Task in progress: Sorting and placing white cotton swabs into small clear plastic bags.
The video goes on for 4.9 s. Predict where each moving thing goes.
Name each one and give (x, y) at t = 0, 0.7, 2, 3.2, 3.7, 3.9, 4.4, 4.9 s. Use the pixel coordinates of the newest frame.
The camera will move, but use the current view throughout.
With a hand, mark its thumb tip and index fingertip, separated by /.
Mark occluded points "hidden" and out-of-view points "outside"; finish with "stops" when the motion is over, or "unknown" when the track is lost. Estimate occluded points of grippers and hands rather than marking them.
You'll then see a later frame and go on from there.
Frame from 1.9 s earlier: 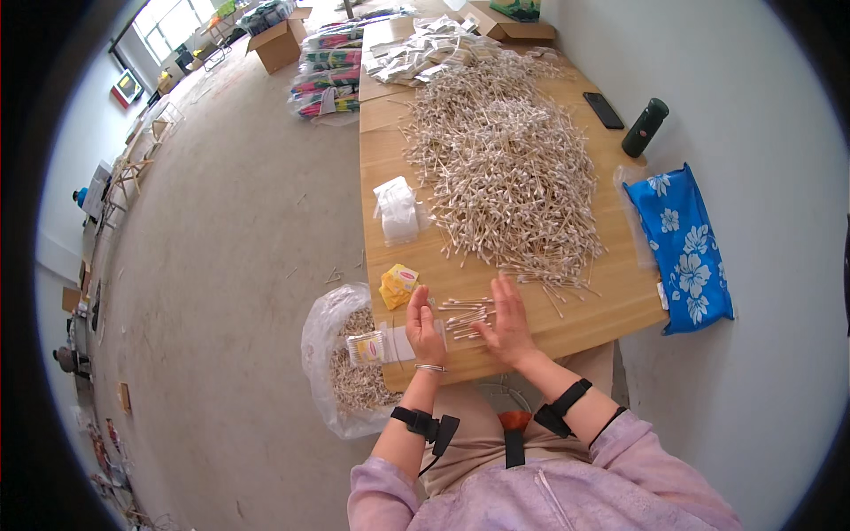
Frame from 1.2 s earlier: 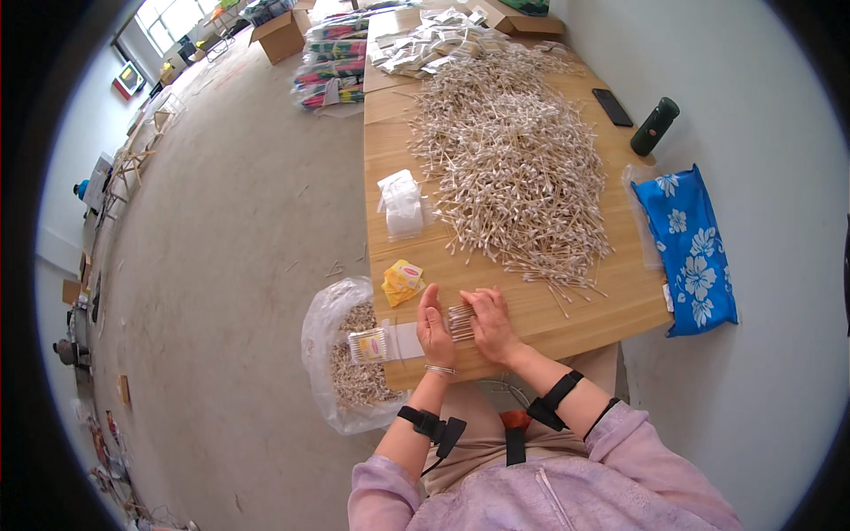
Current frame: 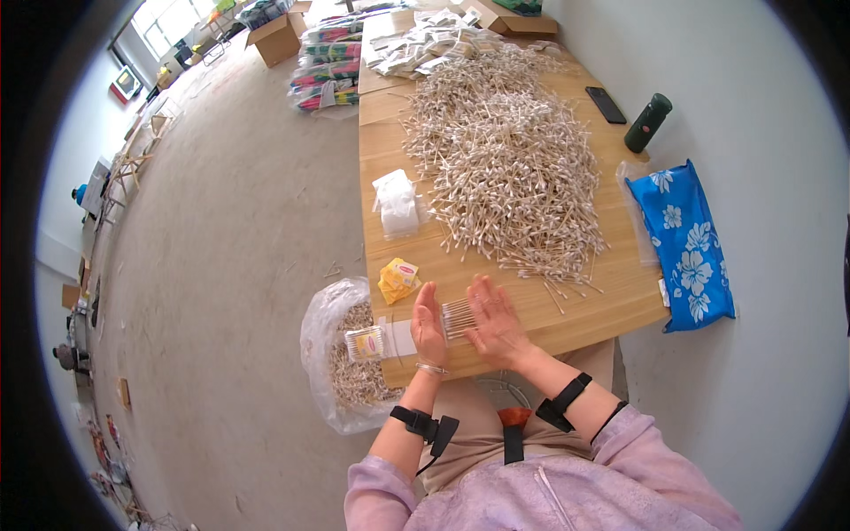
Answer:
single cotton swab: hidden hidden hidden hidden (451, 294) (448, 273) stops
left hand: (418, 304)/(426, 285) (419, 306)/(425, 286) (459, 318)/(459, 301) (452, 320)/(453, 302) (432, 320)/(429, 295) (430, 317)/(425, 294) (419, 310)/(421, 292) (418, 312)/(425, 292)
right hand: (460, 338)/(469, 291) (482, 302)/(489, 269) (497, 293)/(501, 296) (514, 356)/(517, 355) (482, 298)/(469, 292) (482, 300)/(471, 290) (478, 304)/(473, 288) (466, 315)/(475, 283)

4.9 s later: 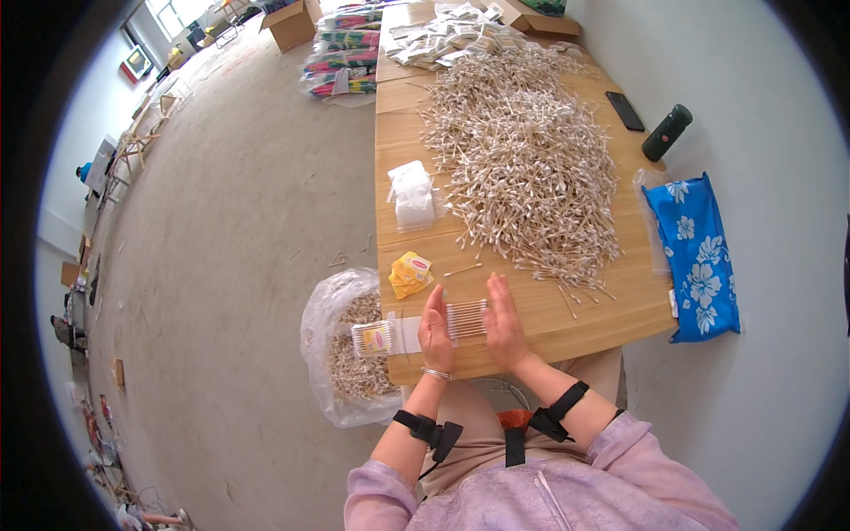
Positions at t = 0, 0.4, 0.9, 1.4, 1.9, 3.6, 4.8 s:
left hand: (428, 309)/(435, 288) (441, 318)/(438, 296) (470, 363)/(460, 331) (472, 358)/(458, 327) (469, 352)/(457, 317) (449, 290)/(447, 272) (425, 310)/(430, 290)
right hand: (476, 314)/(487, 282) (455, 354)/(472, 299) (461, 356)/(473, 298) (462, 355)/(472, 298) (466, 350)/(472, 299) (450, 360)/(471, 300) (446, 356)/(469, 302)

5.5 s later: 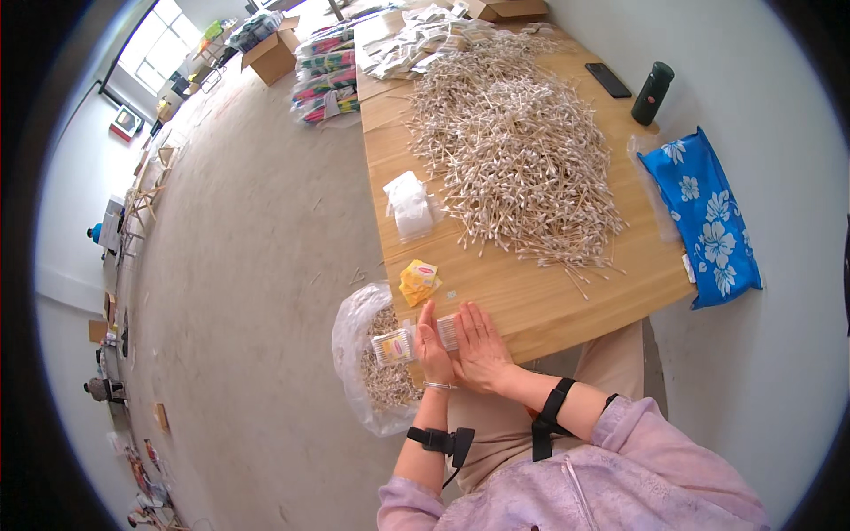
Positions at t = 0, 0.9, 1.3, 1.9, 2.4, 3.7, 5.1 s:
small bunch of cotton swabs: (449, 332) (446, 334) (449, 335) (443, 336) (425, 341) (426, 337) hidden
clear swab bag with yellow label: (392, 346) (392, 346) (392, 346) (397, 344) (404, 346) stops
right hand: (451, 358)/(459, 313) (450, 357)/(458, 312) (450, 359)/(460, 311) (446, 363)/(455, 315) (428, 371)/(433, 323) (432, 355)/(433, 317) (405, 341)/(402, 310)

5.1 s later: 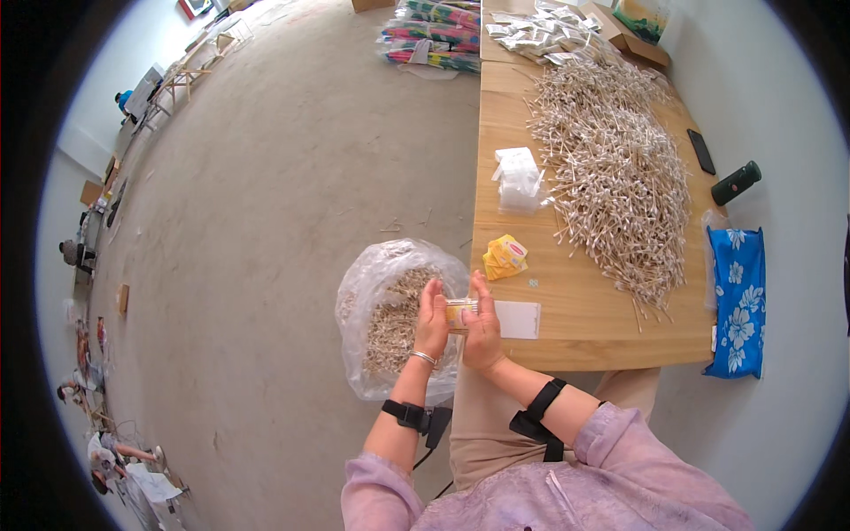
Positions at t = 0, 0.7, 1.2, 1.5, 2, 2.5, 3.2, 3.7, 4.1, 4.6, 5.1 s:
clear swab bag with yellow label: (458, 315) (453, 314) (450, 314) (450, 313) (451, 315) (456, 308) (434, 310) (522, 340) (545, 346) (574, 352) (573, 355)
left hand: (437, 295)/(442, 285) (462, 316)/(462, 314) (471, 312)/(464, 308) (459, 314)/(455, 310) (444, 301)/(444, 297) (455, 297)/(461, 298) (421, 308)/(428, 308) (515, 335)/(520, 328) (553, 387)/(559, 387) (584, 367)/(587, 357) (580, 368)/(585, 359)
right hand: (467, 312)/(473, 278) (468, 314)/(465, 283) (462, 310)/(459, 288) (464, 306)/(462, 284) (466, 307)/(464, 284) (462, 312)/(463, 284) (448, 302)/(451, 281) (532, 323)/(539, 320) (557, 377)/(557, 359) (590, 360)/(595, 347) (594, 365)/(602, 361)

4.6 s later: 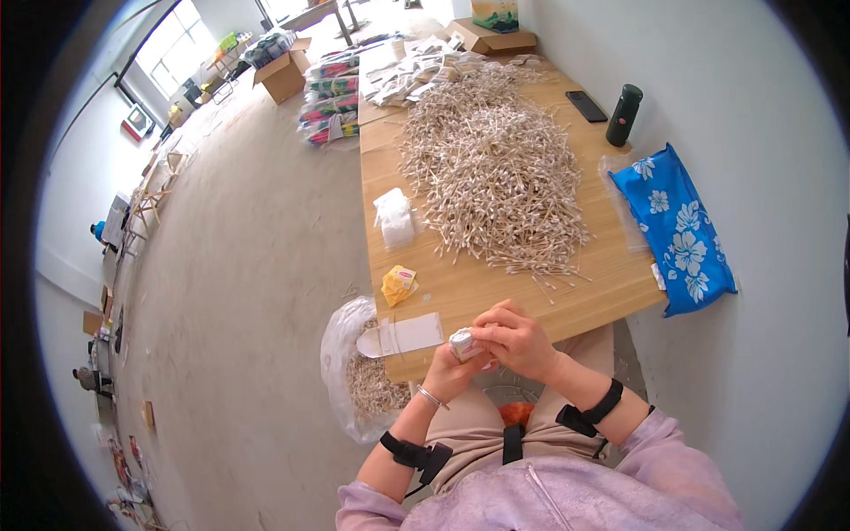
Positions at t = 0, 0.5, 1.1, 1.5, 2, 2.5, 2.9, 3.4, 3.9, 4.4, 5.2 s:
clear swab bag with yellow label: (465, 344) (465, 346) (473, 350) (472, 338) (480, 335) (484, 328) (482, 330) (479, 329) (479, 327) (479, 328) (483, 333)
left hand: (487, 354)/(490, 345) (485, 357)/(489, 347) (489, 361)/(494, 345) (490, 341)/(489, 326) (480, 334)/(479, 334) (477, 332)/(475, 325) (475, 335)/(477, 332) (476, 334)/(472, 326) (477, 329)/(475, 328) (474, 329)/(473, 326) (477, 341)/(473, 328)
right hand: (480, 345)/(473, 333) (482, 349)/(482, 343) (487, 350)/(484, 338) (484, 333)/(484, 329) (487, 330)/(491, 330) (490, 329)/(489, 323) (499, 334)/(493, 324) (488, 333)/(485, 320) (483, 326)/(487, 325) (491, 321)/(489, 319) (489, 336)/(487, 326)

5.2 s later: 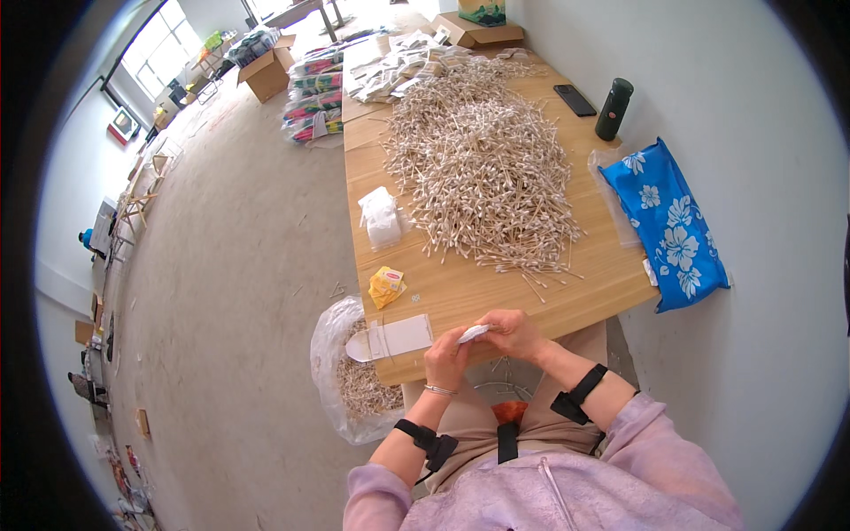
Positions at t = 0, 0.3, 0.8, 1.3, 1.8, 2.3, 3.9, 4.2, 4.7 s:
clear swab bag with yellow label: (473, 333) (470, 325) (471, 330) (473, 331) (462, 326) (450, 331) hidden hidden hidden
empty clear plastic bag: hidden hidden hidden hidden hidden hidden (400, 218) (403, 224) (422, 288)
left hand: (468, 341)/(463, 328) (471, 336)/(463, 320) (464, 337)/(467, 330) (463, 342)/(469, 332) (455, 327)/(453, 324) (445, 331)/(444, 332) (440, 332)/(440, 328) (431, 326)/(429, 321) (439, 304)/(413, 273)
right hand: (479, 337)/(477, 326) (480, 331)/(477, 315) (489, 331)/(482, 322) (487, 336)/(480, 327) (467, 325)/(467, 320) (455, 332)/(460, 328) (404, 206)/(416, 208) (413, 213)/(419, 217) (429, 267)/(427, 271)

